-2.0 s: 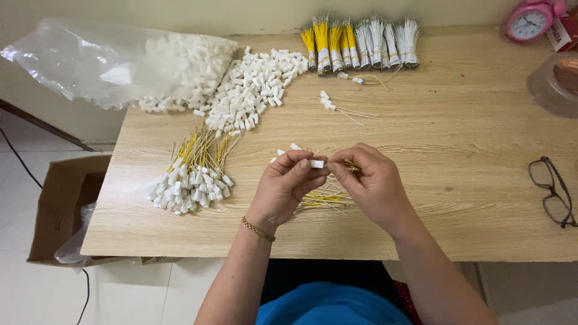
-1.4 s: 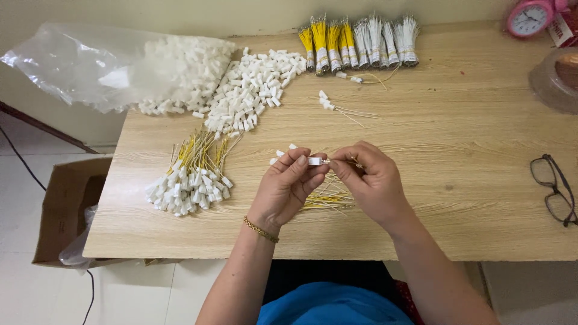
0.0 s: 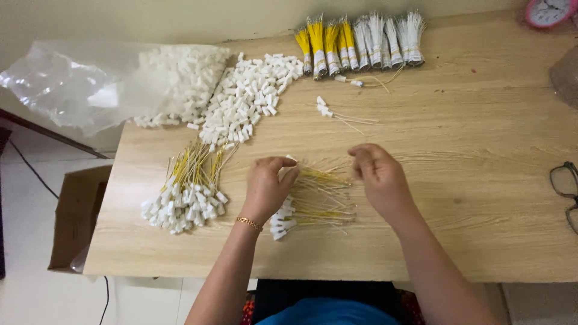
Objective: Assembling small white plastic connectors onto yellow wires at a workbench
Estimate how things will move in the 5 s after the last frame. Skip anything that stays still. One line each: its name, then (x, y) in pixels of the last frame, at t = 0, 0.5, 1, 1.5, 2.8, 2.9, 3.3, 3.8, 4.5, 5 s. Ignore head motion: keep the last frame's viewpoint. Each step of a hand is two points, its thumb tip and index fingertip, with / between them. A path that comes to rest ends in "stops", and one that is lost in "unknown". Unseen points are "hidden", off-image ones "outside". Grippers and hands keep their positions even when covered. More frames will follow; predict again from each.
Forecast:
white connector with wire: (327, 113) (327, 113) (323, 131) (300, 181) (303, 188) (301, 189) (303, 187) (308, 186) hidden hidden
few loose yellow wires: (355, 160) (382, 145) (371, 153) (331, 191) (334, 193) (332, 194) (333, 189) (328, 187) (372, 145) (373, 145)
left hand: (299, 170)/(295, 163) (327, 120)/(330, 114) (325, 137)/(325, 129) (293, 172)/(304, 170) (297, 179)/(303, 177) (296, 177)/(303, 178) (296, 177)/(301, 176) (301, 176)/(303, 177) (320, 111)/(326, 103) (321, 121)/(325, 115)
right hand: (358, 152)/(347, 154) (375, 141)/(372, 141) (356, 150)/(356, 149) (318, 189)/(316, 189) (319, 193)/(314, 188) (316, 193)/(313, 189) (324, 190)/(322, 185) (318, 188)/(318, 185) (363, 143)/(361, 148) (358, 143)/(358, 143)

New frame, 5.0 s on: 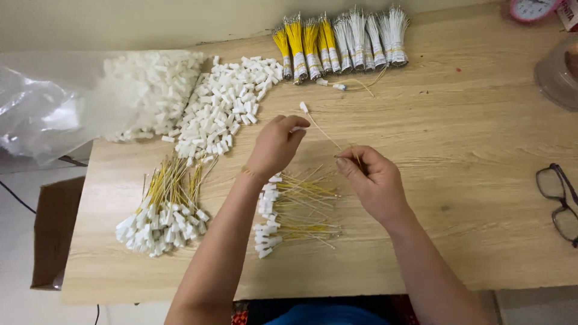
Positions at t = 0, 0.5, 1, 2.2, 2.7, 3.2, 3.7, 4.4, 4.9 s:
white connector with wire: (297, 130) (285, 199) (283, 209) (289, 215) (288, 211) (288, 203) (275, 176) hidden hidden
white connector with wire: (304, 107) (304, 107) (304, 107) (304, 107) (304, 107) (304, 107) (304, 107) (301, 114) (286, 172)
few loose yellow wires: (356, 162) (314, 211) (311, 221) (314, 223) (312, 216) (309, 206) (321, 175) (360, 153) (327, 179)
left hand: (303, 132)/(306, 125) (279, 196)/(287, 187) (274, 203)/(284, 195) (279, 208)/(289, 202) (281, 204)/(291, 199) (282, 197)/(289, 192) (290, 183)/(288, 179) (303, 118)/(302, 113) (285, 174)/(287, 164)
right hand: (340, 160)/(340, 159) (300, 208)/(301, 209) (297, 223)/(298, 222) (299, 226)/(305, 224) (304, 217)/(305, 217) (299, 208)/(303, 208) (324, 179)/(321, 182) (357, 156)/(356, 152) (320, 180)/(319, 178)

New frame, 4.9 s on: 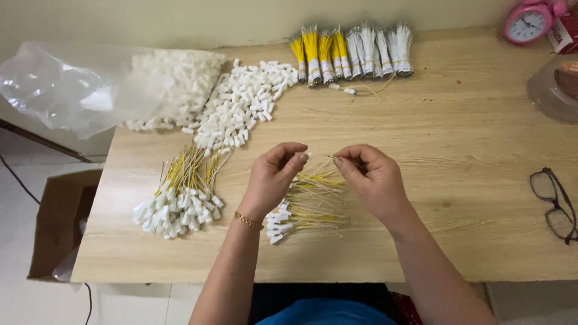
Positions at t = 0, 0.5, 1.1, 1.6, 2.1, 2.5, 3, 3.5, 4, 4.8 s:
white connector with wire: (304, 155) (297, 177) (296, 181) (305, 182) (303, 179) (306, 182) (290, 173) hidden hidden hidden
few loose yellow wires: (344, 159) (327, 177) (321, 183) (323, 184) (318, 179) (316, 182) hidden hidden hidden hidden
small bunch of wired connectors: (298, 204) (298, 204) (298, 204) (298, 204) (298, 204) (298, 204) (298, 204) (287, 198) (294, 197) (306, 181)
left hand: (304, 156)/(306, 148) (289, 175)/(295, 168) (286, 177)/(296, 172) (295, 177)/(303, 173) (294, 175)/(301, 170) (299, 179)/(304, 175) (285, 175)/(289, 172) (260, 176)/(254, 158) (238, 180)/(242, 158) (205, 210)/(163, 197)
right hand: (338, 160)/(337, 159) (322, 174)/(318, 177) (321, 180)/(318, 183) (318, 182)/(319, 187) (318, 177)/(315, 180) (315, 181)/(315, 185) (301, 206)/(312, 170) (296, 228)/(301, 176) (299, 218)/(306, 177) (309, 197)/(320, 190)

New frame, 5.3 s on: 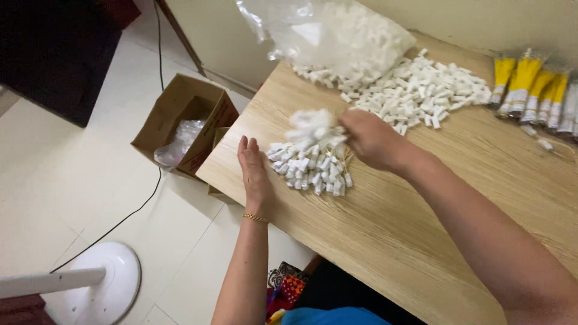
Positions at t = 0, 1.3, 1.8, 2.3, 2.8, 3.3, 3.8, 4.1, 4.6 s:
large pile of wired connectors: (310, 164) (311, 153) (283, 156) stops
heap of loose white connectors: (420, 92) (420, 92) (420, 92) (420, 92) (420, 92) (420, 92) (426, 91) (418, 93) (427, 104)
left hand: (244, 151)/(241, 137) (287, 134)/(291, 126) (268, 144)/(270, 136) (261, 140)/(260, 126) (249, 135)/(243, 122) (421, 139)/(387, 113) (399, 84)/(366, 77) (416, 92)/(394, 83) (439, 125)/(421, 113)
right hand: (349, 140)/(339, 132) (325, 169)/(339, 147) (278, 173)/(301, 150) (295, 168)/(313, 142) (381, 243)/(392, 215) (435, 274)/(451, 256) (421, 123)/(440, 101) (418, 89)/(424, 81) (437, 127)/(436, 117)

